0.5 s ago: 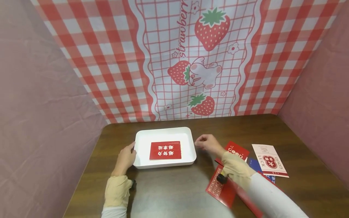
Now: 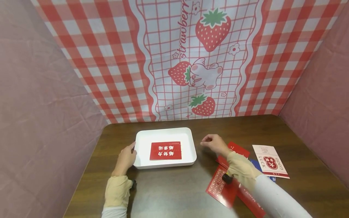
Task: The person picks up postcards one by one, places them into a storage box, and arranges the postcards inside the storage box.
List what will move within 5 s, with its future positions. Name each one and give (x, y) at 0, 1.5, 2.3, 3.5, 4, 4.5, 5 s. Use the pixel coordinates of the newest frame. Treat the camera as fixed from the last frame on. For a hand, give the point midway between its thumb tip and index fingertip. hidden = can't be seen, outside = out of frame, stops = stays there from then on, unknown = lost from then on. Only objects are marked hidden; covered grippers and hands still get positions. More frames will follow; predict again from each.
red GOOD LUCK 99.9% postcard: (234, 156) (234, 156) (233, 158) (232, 158) (232, 159) (231, 164) (230, 162)
right hand: (205, 142) (225, 148) (233, 152) (235, 151) (239, 153) (239, 152) (239, 149)

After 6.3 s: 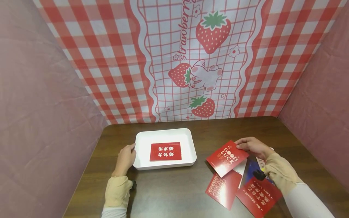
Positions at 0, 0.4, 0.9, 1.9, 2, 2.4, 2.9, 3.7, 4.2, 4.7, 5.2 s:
red GOOD LUCK 99.9% postcard: (227, 158) (225, 154) (223, 149) (216, 142) (216, 140) (212, 138) (208, 138) (196, 141) (186, 145) (181, 148) (174, 150)
right hand: (237, 145) (237, 144) (236, 141) (233, 136) (232, 135) (229, 133) (225, 133) (212, 136) (201, 139) (195, 142) (191, 142)

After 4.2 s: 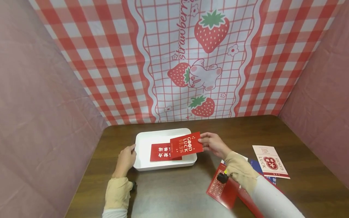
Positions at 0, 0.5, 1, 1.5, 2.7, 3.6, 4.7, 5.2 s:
red GOOD LUCK 99.9% postcard: (187, 145) (181, 148) (175, 150) (169, 153) stops
right hand: (202, 139) (195, 141) (192, 142) (190, 144) (200, 146) (208, 147) (222, 146) (228, 150)

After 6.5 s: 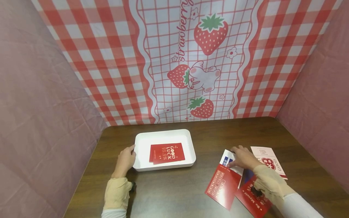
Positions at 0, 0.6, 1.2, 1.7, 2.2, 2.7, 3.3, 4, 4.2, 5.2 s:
right hand: (231, 158) (232, 157) (233, 157) (230, 163) (227, 168) (228, 173) (228, 174) (230, 173) (231, 172) (229, 168)

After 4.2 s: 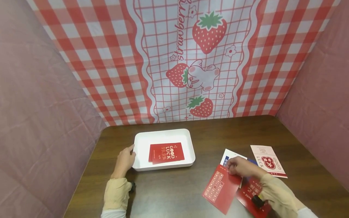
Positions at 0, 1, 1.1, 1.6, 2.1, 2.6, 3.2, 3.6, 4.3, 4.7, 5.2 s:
red postcard with rows of boxed characters: (222, 189) (219, 186) (219, 185) (216, 181) (216, 175) (212, 167) (204, 152) (202, 148) (194, 143) (190, 143) (185, 145)
right hand: (230, 172) (228, 167) (228, 167) (227, 164) (228, 159) (226, 153) (220, 145) (218, 143) (211, 139) (207, 139) (201, 140)

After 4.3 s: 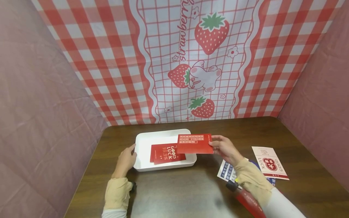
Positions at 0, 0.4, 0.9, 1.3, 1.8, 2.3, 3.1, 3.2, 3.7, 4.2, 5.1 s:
red postcard with rows of boxed characters: (195, 144) (191, 144) (186, 145) (180, 150) (170, 152) stops
right hand: (212, 140) (208, 139) (202, 141) (195, 143) (190, 145) (193, 146) (200, 146) (200, 146) (204, 145) (208, 146) (215, 148)

